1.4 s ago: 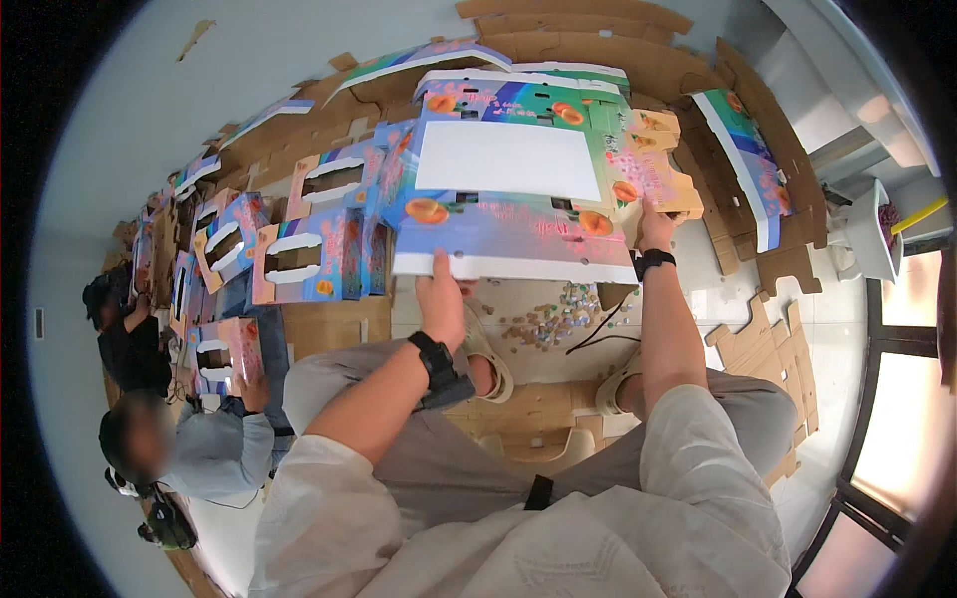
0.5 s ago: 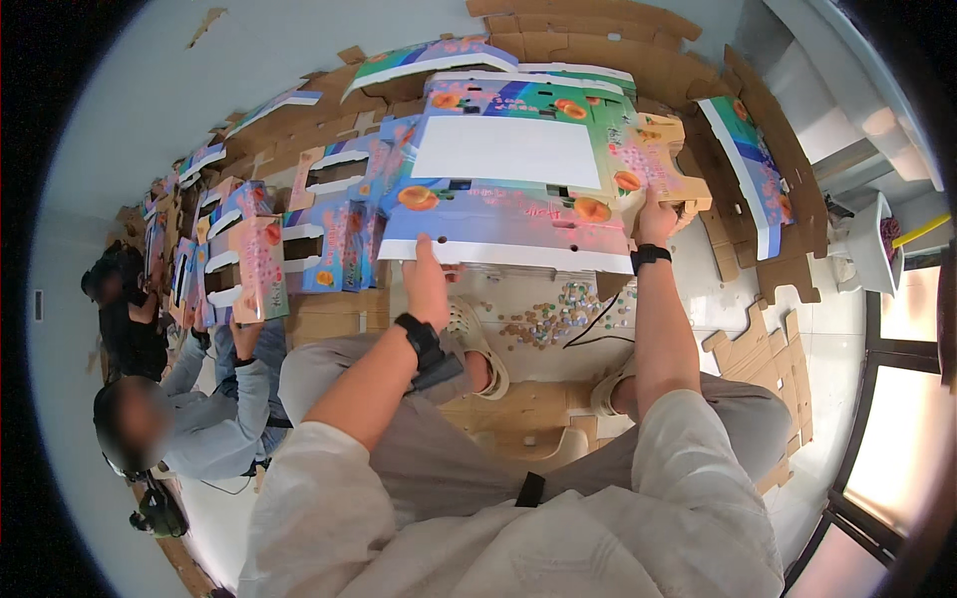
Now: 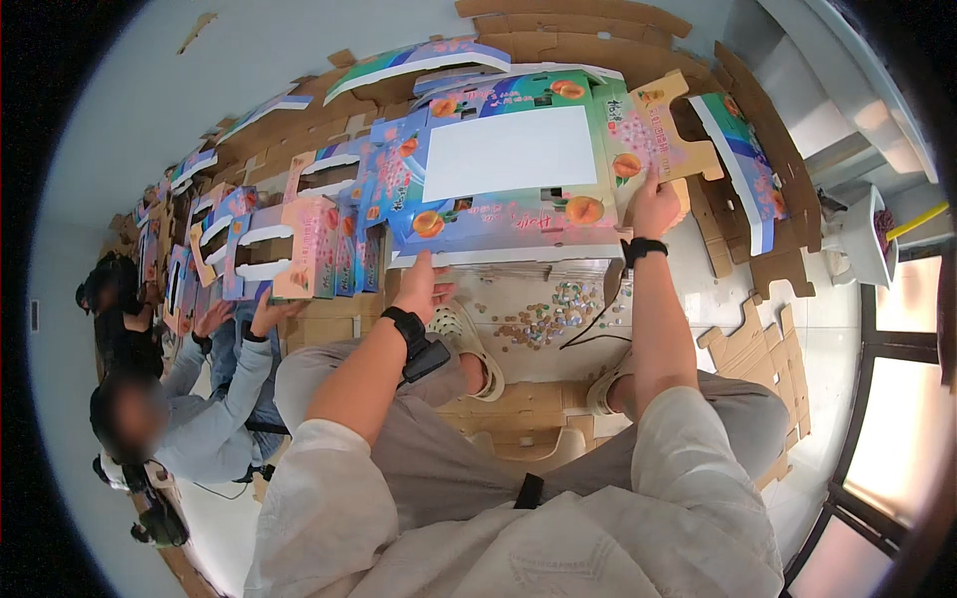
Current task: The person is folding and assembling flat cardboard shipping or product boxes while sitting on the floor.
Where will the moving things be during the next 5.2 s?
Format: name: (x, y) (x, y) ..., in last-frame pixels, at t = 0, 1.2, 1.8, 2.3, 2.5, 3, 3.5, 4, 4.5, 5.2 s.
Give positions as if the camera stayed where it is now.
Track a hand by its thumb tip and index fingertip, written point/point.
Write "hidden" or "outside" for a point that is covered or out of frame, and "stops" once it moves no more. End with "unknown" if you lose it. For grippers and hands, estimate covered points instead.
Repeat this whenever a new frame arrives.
flat peach-print cardboard box blank: (510, 151) (494, 144) (509, 155) (505, 173) (506, 176) (507, 190) (506, 188) (513, 187) stops
left hand: (429, 252)/(439, 263) (426, 249)/(444, 257) (427, 264)/(440, 273) (441, 230)/(451, 248) (371, 92)/(376, 101) (435, 142)/(409, 136) (434, 141)/(389, 136) (423, 130)/(410, 124) (446, 122)/(433, 120) (452, 117)/(439, 107)
right hand: (650, 171)/(651, 182) (633, 192)/(633, 199) (646, 174)/(645, 185) (630, 209)/(639, 220) (645, 198)/(653, 206) (593, 142)/(630, 128) (596, 144)/(623, 128) (605, 138)/(634, 122) (586, 127)/(599, 130) (591, 120)/(608, 106)

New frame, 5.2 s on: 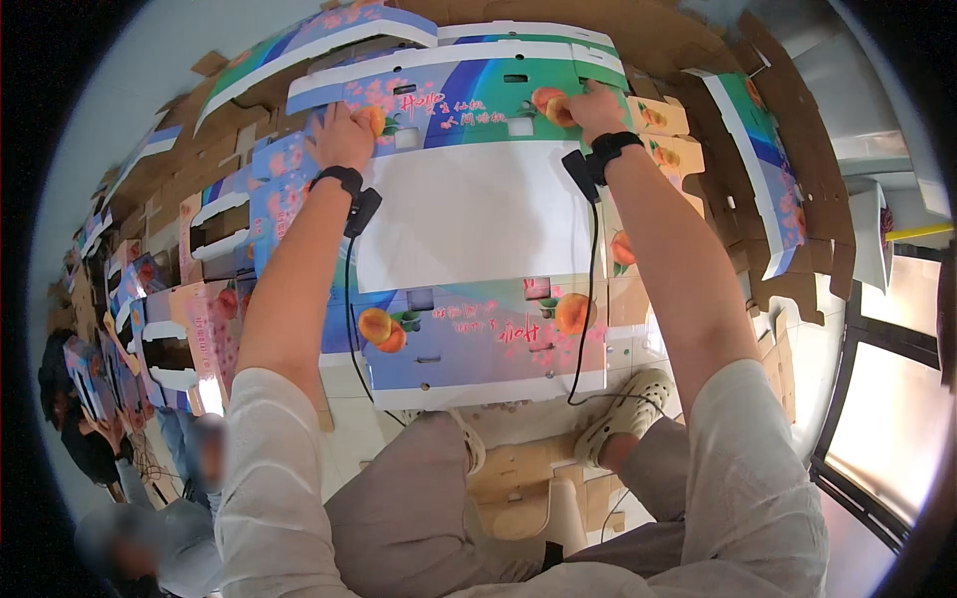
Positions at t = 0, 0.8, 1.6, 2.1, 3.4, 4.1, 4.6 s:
flat peach-print cardboard box blank: (470, 212) (475, 203) (458, 210) (448, 210) (464, 207) (463, 186) (452, 187)
left hand: (364, 115)/(345, 103) (337, 363)/(326, 363) (377, 369)/(381, 363) (369, 388)/(327, 332) (355, 315)/(333, 321) (332, 316)/(307, 317) (314, 343)/(273, 332)
right hand: (568, 103)/(589, 81) (570, 91)/(598, 68) (569, 97)/(598, 64) (575, 93)/(606, 61) (580, 96)/(610, 58) (586, 46)/outside (571, 94)/(596, 73)

